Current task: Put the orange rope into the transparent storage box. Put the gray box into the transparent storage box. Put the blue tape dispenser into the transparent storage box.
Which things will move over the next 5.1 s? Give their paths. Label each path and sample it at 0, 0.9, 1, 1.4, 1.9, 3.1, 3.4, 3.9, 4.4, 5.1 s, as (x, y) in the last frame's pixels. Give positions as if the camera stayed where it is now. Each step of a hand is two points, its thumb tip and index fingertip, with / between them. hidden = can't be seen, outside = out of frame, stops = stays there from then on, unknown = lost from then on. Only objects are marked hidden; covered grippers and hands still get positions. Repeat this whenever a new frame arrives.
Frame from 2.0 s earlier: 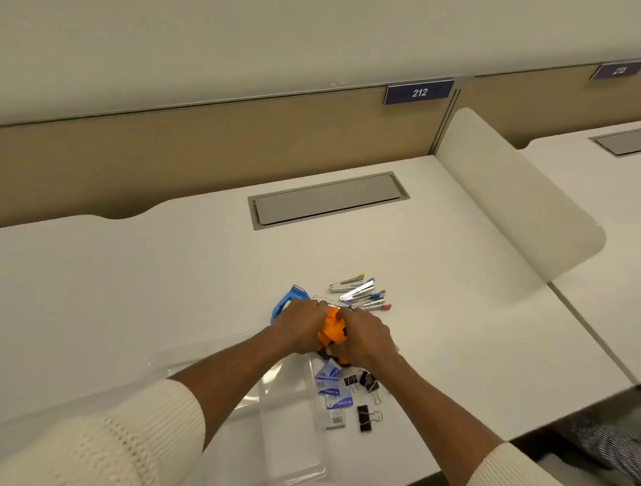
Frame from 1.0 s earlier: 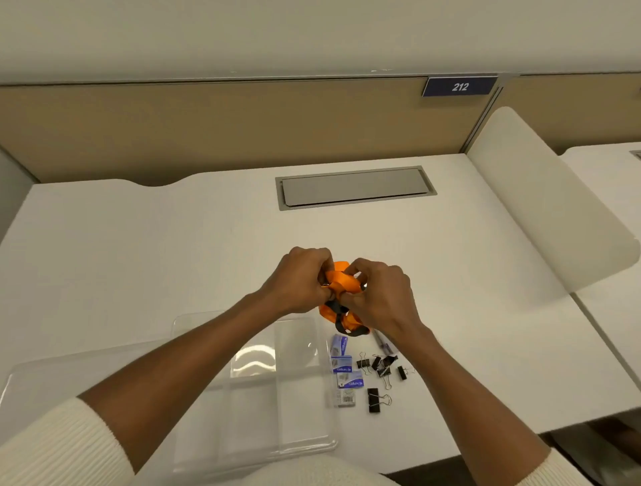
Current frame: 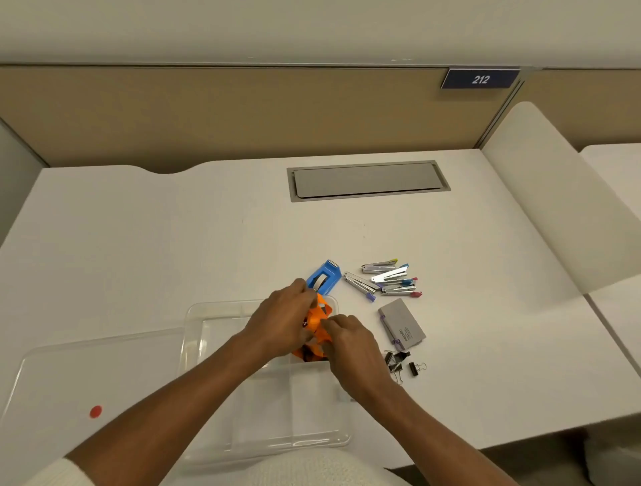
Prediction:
orange lanyard rope: (316, 325) (317, 333) (317, 333) (332, 348) (310, 333) stops
flat gray box: (401, 324) (401, 324) (401, 324) (401, 324) (407, 319) (282, 315) (265, 334) (252, 337) stops
left hand: (318, 327)/(317, 299) (314, 340)/(319, 328) (319, 344)/(325, 319) (329, 334)/(326, 319) (409, 322)/(384, 310) (280, 316)/(269, 308) (242, 342)/(239, 333) (225, 371)/(220, 375) (231, 367)/(222, 368) (322, 280)/(301, 282)
right hand: (323, 340)/(318, 323) (330, 363)/(320, 352) (331, 366)/(319, 349) (351, 357)/(344, 341) (406, 323)/(419, 317) (280, 322)/(300, 300) (258, 338)/(281, 314) (252, 345)/(267, 324) (255, 342)/(260, 324) (334, 290)/(329, 256)

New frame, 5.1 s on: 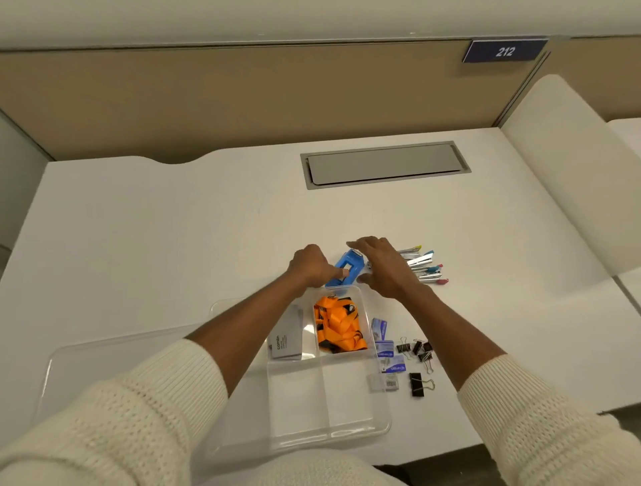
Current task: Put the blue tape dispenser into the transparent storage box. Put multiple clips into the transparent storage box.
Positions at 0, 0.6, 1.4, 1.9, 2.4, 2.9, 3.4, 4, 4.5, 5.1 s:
blue tape dispenser: (348, 269) (333, 245) (242, 333) (243, 344) (242, 336) stops
blue-tipped metal stapler: (420, 260) (420, 260) (420, 260) (420, 260) (420, 260) (420, 260) (421, 274) (452, 278) (465, 275) (425, 284)
pink-tipped metal stapler: (433, 281) (433, 281) (433, 281) (433, 281) (433, 281) (433, 281) (425, 282) (449, 284) (459, 281) (426, 295)
purple-tipped metal stapler: (385, 275) (385, 275) (385, 275) (385, 275) (385, 275) (385, 275) (395, 280) (400, 276) (401, 273) (369, 263)
yellow-tipped metal stapler: (410, 252) (410, 252) (410, 252) (410, 252) (410, 252) (410, 252) (413, 254) (411, 257) (405, 255) (370, 245)
left hand: (348, 270)/(325, 273) (330, 257)/(318, 240) (234, 360)/(210, 338) (220, 377)/(206, 368) (263, 363)/(229, 331) (382, 291)/(374, 266) (396, 289)/(402, 254) (407, 273)/(395, 259) (405, 269)/(390, 255) (378, 257)/(365, 256)
right hand: (359, 280)/(353, 245) (334, 258)/(338, 234) (248, 336)/(230, 314) (250, 336)/(228, 328) (354, 281)/(334, 271) (426, 286)/(428, 253) (425, 290)/(429, 271) (447, 290)/(457, 284) (458, 276)/(460, 278) (424, 288)/(422, 286)

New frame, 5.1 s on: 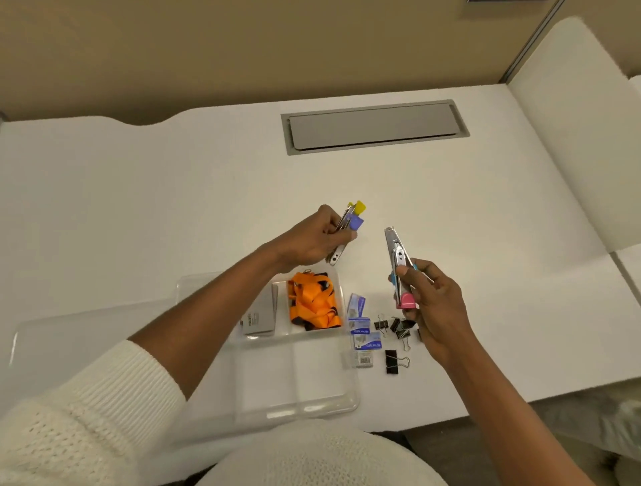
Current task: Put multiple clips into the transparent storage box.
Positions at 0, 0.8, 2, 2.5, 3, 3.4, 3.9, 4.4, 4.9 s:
blue-tipped metal stapler: (401, 263) (199, 382) (196, 395) (189, 390) stops
pink-tipped metal stapler: (401, 275) (209, 388) (210, 394) (202, 393) (202, 393) (195, 394) (202, 391) stops
purple-tipped metal stapler: (345, 238) (148, 370) (150, 389) (145, 388) (145, 387) (147, 396) (153, 403) (186, 407) (211, 392)
yellow-tipped metal stapler: (348, 218) (135, 345) (133, 362) (128, 361) (128, 361) (131, 369) (137, 376) (176, 372) (142, 380)
left hand: (354, 232)/(341, 230) (138, 368)/(155, 357) (141, 376)/(143, 366) (136, 374)/(136, 366) (136, 374)/(137, 366) (139, 383)/(140, 373) (146, 396)/(147, 382) (188, 394)/(176, 383) (157, 397)/(143, 391)
right hand: (399, 267)/(398, 265) (213, 398)/(201, 369) (213, 383)/(205, 365) (200, 400)/(189, 367) (201, 401)/(189, 358) (191, 395)/(184, 376) (195, 380)/(196, 363) (168, 395)/(180, 378) (205, 384)/(205, 369)

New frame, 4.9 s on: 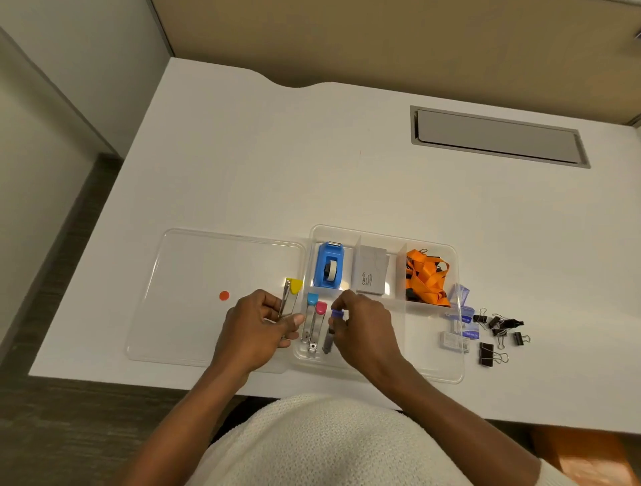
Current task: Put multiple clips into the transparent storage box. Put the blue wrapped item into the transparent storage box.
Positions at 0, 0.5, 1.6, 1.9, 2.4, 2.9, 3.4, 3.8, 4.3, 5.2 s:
yellow-tipped metal stapler: (289, 298) (310, 300) (340, 333) (339, 330) (343, 326) (347, 322) (350, 318) stops
small blue staple packs: (461, 304) (461, 304) (461, 304) (461, 304) (461, 304) (461, 304) (461, 304) (461, 304) (475, 299) (504, 290)
left hand: (301, 315)/(285, 308) (322, 319)/(303, 310) (310, 307)/(298, 312) (307, 306)/(297, 312) (298, 308)/(295, 307) (298, 308)/(295, 308) (308, 313)/(295, 305) (431, 270)/(405, 260) (471, 311)/(475, 279) (511, 288)/(510, 276)
right hand: (331, 319)/(332, 307) (352, 293)/(346, 282) (336, 318)/(340, 300) (343, 317)/(347, 305) (328, 320)/(325, 296) (315, 328)/(316, 293) (358, 306)/(356, 292) (489, 336)/(491, 328) (457, 360)/(471, 325) (465, 349)/(462, 322)

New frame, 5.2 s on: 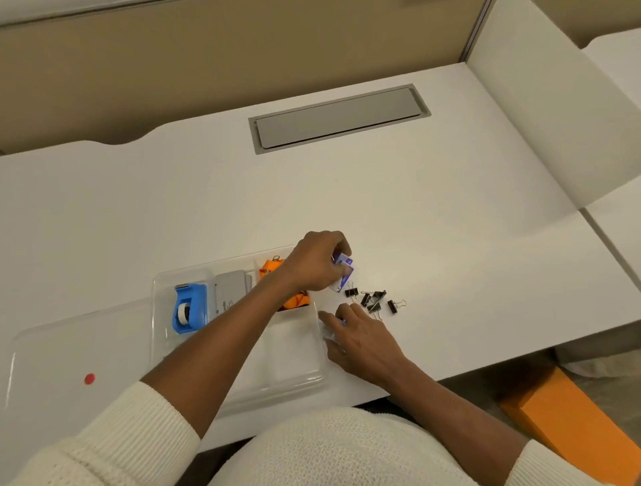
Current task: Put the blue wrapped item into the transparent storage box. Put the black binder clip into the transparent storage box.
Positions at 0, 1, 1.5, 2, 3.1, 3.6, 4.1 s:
small blue staple packs: (343, 272) (255, 379) (256, 383) hidden (226, 381) stops
small blue staple packs: (330, 327) (310, 311) (248, 333) (244, 325) (226, 374) hidden hidden
left hand: (347, 267)/(345, 255) (248, 374)/(246, 371) (240, 383)/(250, 363) (256, 372)/(253, 355) (216, 391)/(202, 386) (255, 342)/(242, 342) (355, 303)/(351, 278)
right hand: (328, 342)/(323, 315) (299, 322)/(302, 294) (236, 348)/(235, 313) (231, 339)/(234, 305) (223, 380)/(219, 358) (286, 310)/(285, 300) (341, 336)/(385, 281)

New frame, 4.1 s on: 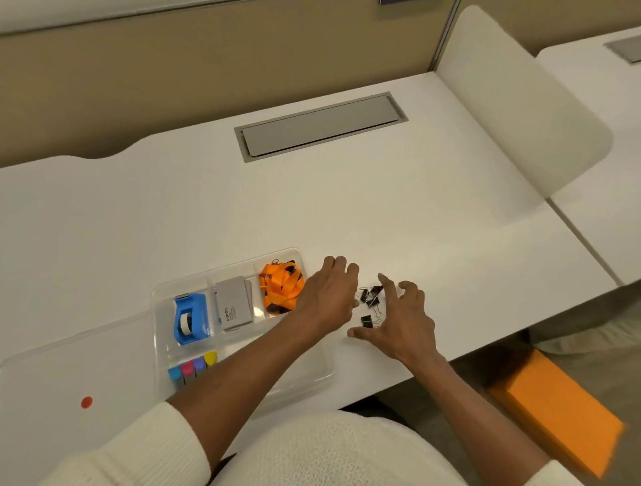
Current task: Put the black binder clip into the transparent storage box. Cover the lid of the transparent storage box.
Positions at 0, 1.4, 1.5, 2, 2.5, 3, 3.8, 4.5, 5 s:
black binder clips: (364, 297) (362, 293) (356, 295) (304, 316) (298, 344) (309, 348) (294, 360) stops
black binder clips: (372, 316) (394, 297) (393, 303) (377, 308) (378, 298) (356, 300) (293, 346) (296, 343) (299, 341)
left hand: (357, 299)/(351, 274) (363, 293)/(362, 291) (360, 295)/(357, 292) (311, 317)/(306, 310) (303, 341)/(299, 338) (312, 348)/(307, 338) (169, 361)/(146, 359) (117, 382)/(113, 399) (20, 424)/outside
right hand: (346, 331)/(382, 276) (387, 304)/(386, 292) (380, 318)/(384, 298) (374, 313)/(379, 308) (366, 307)/(369, 308) (334, 307)/(336, 307) (287, 351)/(280, 340) (223, 368)/(229, 348) (104, 440)/(114, 409)

